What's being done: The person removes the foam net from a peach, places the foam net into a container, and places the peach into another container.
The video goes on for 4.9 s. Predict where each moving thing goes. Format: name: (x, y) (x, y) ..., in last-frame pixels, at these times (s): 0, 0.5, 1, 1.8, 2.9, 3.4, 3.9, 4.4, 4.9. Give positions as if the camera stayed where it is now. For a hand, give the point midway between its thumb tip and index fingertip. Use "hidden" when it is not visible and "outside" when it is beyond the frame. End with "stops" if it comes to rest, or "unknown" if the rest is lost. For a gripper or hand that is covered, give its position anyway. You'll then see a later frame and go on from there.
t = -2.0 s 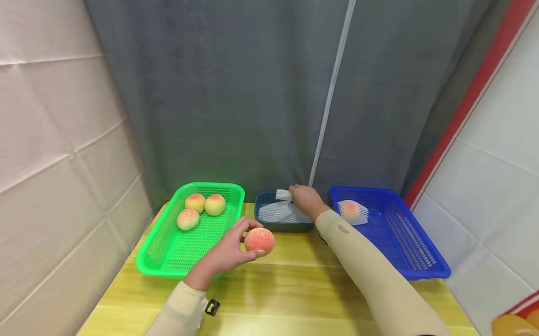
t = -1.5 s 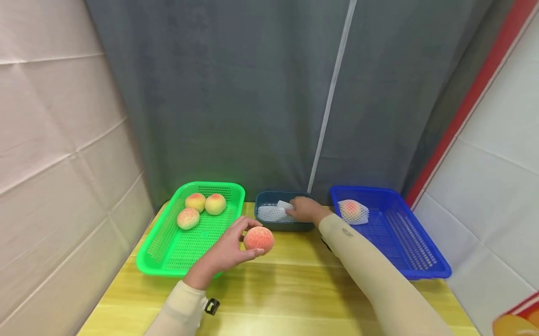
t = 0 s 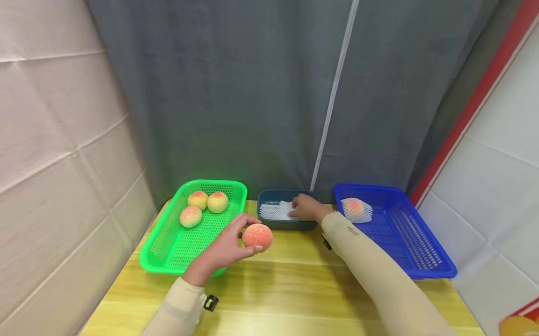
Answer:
reddish-pink peach: (258, 237) (258, 238) (257, 238) (232, 226) (207, 199) (211, 206) (212, 212) (215, 216) (214, 217)
white foam net: (288, 209) (292, 209) (299, 209) stops
left hand: (261, 239) (261, 239) (260, 240) (234, 229) (208, 197) (213, 204) (216, 208) (217, 215) (215, 216)
right hand: (290, 213) (293, 202) (295, 221) (301, 264) (301, 271) (298, 274) (299, 276) stops

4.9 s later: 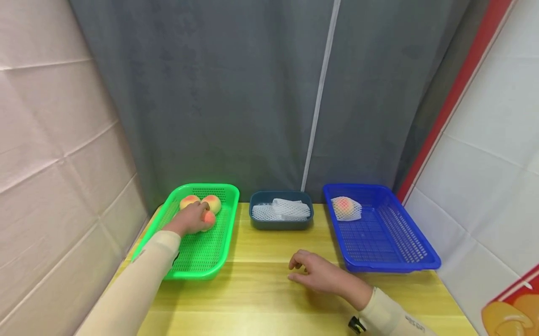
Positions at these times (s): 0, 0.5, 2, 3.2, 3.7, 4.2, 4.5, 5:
left hand: (207, 219) (205, 218) (258, 226) (361, 256) (368, 259) stops
right hand: (289, 277) (288, 278) (295, 265) (364, 232) (357, 229) (347, 203) (340, 205) (338, 209)

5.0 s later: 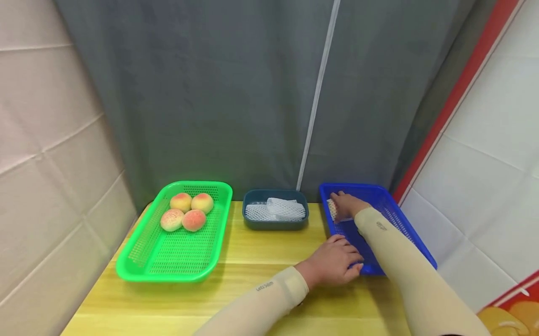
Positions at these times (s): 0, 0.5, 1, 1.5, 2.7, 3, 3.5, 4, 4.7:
yellow peach with red blush: (336, 207) (337, 209) (341, 202) (338, 207) (279, 239) (277, 240) (274, 256) (271, 271) (271, 272)
white foam net: (334, 210) (335, 210) (339, 203) (336, 208) (276, 239) (274, 241) (272, 257) (269, 272) (269, 273)
left hand: (364, 266) (363, 266) (363, 266) (328, 246) (250, 228) (250, 228) (252, 232) (253, 233) (256, 241)
right hand: (334, 210) (335, 210) (341, 204) (338, 212) (274, 242) (272, 245) (270, 260) (267, 274) (267, 275)

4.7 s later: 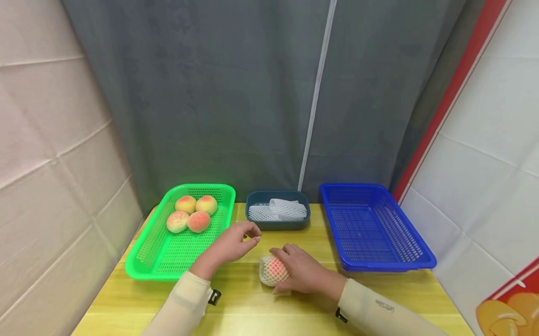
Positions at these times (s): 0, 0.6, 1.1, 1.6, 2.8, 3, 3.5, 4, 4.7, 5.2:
yellow peach with red blush: (275, 270) (276, 269) (276, 268) (276, 268) (275, 254) (275, 253) (273, 252) (266, 250) (263, 252) (254, 244)
white foam net: (273, 271) (279, 270) (279, 269) (277, 269) (277, 254) (277, 254) (277, 253) (277, 250) (282, 253) (279, 228)
left hand: (259, 240) (261, 248) (262, 256) (261, 260) (267, 258) (268, 258) (269, 258) (266, 253) (269, 253) (258, 245)
right hand: (271, 273) (288, 257) (282, 266) (276, 270) (274, 258) (273, 258) (272, 258) (276, 256) (282, 259) (284, 227)

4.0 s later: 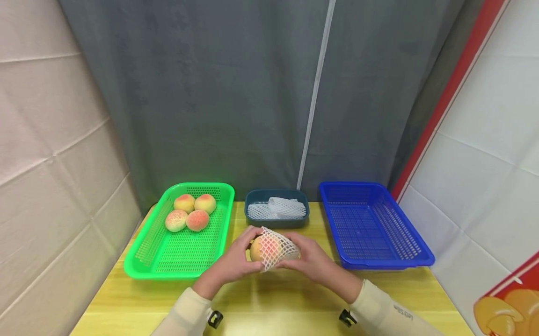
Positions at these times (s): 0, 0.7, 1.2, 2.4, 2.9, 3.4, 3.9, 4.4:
yellow peach with red blush: (266, 249) (263, 250) (254, 243) (246, 242) (245, 242) (242, 241) stops
white foam net: (277, 249) (281, 251) (278, 227) (257, 201) (258, 209) (258, 209) (258, 203) (265, 199)
left hand: (266, 252) (269, 252) (258, 244) (250, 241) (249, 242) (246, 241) stops
right hand: (276, 254) (282, 258) (284, 226) (262, 200) (262, 212) (262, 212) (265, 202) (270, 207)

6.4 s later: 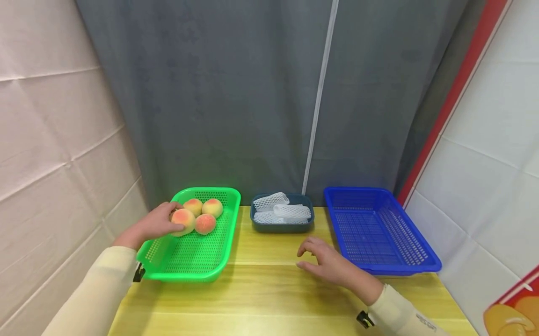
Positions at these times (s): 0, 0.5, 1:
yellow peach with red blush: (182, 221) (181, 233) (180, 237)
left hand: (182, 221) (180, 232) (180, 234)

